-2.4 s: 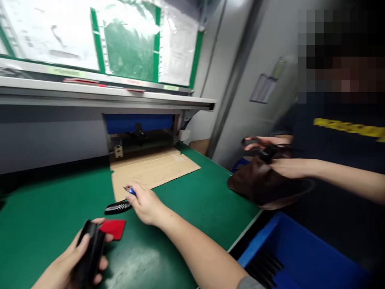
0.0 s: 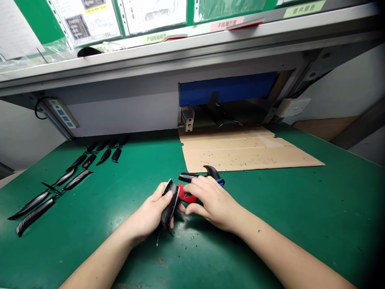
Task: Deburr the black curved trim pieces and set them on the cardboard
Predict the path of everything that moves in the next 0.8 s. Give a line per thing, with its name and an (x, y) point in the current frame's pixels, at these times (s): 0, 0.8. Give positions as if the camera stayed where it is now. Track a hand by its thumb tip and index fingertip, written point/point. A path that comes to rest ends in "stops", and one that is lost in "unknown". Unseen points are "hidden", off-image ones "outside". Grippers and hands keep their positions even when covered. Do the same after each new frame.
right hand: (183, 208)/(187, 195) (180, 201)/(189, 197)

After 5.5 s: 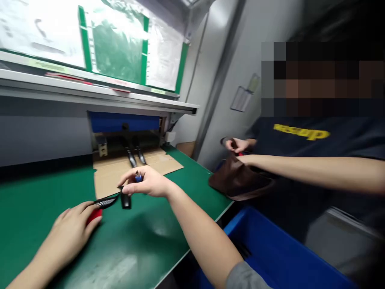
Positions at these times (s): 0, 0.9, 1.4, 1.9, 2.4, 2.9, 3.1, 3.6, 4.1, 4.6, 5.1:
blue utility knife: (138, 177) (140, 185) (104, 196) (114, 195) (109, 190) (110, 194) (112, 196) hidden hidden hidden hidden
black curved trim piece: (103, 201) hidden hidden (57, 220) (51, 219) (48, 221) (52, 221) (50, 223) (51, 223) (56, 224) (39, 230)
right hand: (123, 191)/(122, 185) (116, 196)/(121, 186) (71, 221)/(82, 202) (71, 228)/(86, 208) (70, 222)/(86, 208) (68, 229)/(92, 217) (72, 230)/(94, 220) (69, 228)/(95, 219) (71, 222)/(79, 219) (74, 228)/(98, 219) (119, 198)/(128, 194)

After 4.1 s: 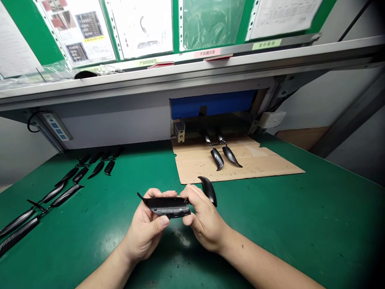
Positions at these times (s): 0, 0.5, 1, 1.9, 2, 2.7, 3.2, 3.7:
blue utility knife: hidden hidden hidden (198, 193) (197, 193) (207, 192) hidden hidden
black curved trim piece: (166, 206) (168, 208) (153, 201) (148, 204) (148, 206) (144, 206) (144, 206) (150, 212)
black curved trim piece: (208, 189) (208, 189) (206, 188) (160, 191) (161, 194) (165, 204) stops
left hand: (167, 216)/(160, 195) (168, 217)/(162, 196) (152, 192)/(156, 191) (156, 193)/(157, 181) (156, 197)/(158, 183) (157, 209)/(161, 191) stops
right hand: (190, 221)/(182, 208) (188, 224)/(197, 215) (205, 193)/(214, 191) (180, 205)/(177, 187) (184, 208)/(178, 192) (186, 219)/(190, 206) (184, 219)/(188, 213) (191, 212)/(188, 210)

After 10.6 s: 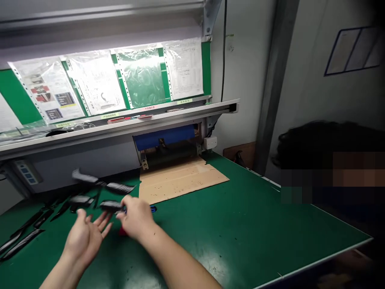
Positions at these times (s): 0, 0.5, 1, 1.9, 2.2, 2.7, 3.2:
red sanding pad: (123, 231) (123, 231) (110, 214) (100, 215) (108, 207) (113, 205) (99, 215)
sprue of four black trim pieces: (99, 191) (56, 228) (87, 223) (97, 233) (97, 232) (99, 236) (96, 235)
left hand: (85, 212)/(95, 207) (66, 220)/(74, 209) (98, 211)/(105, 212) (107, 224)/(95, 247) (106, 224)/(110, 230) (107, 223)/(118, 226) (105, 224)/(105, 237)
right hand: (121, 215)/(124, 207) (140, 211)/(146, 202) (121, 223)/(119, 215) (110, 225)/(107, 220) (118, 214)/(117, 210) (121, 208)/(121, 209) (110, 220)/(105, 222)

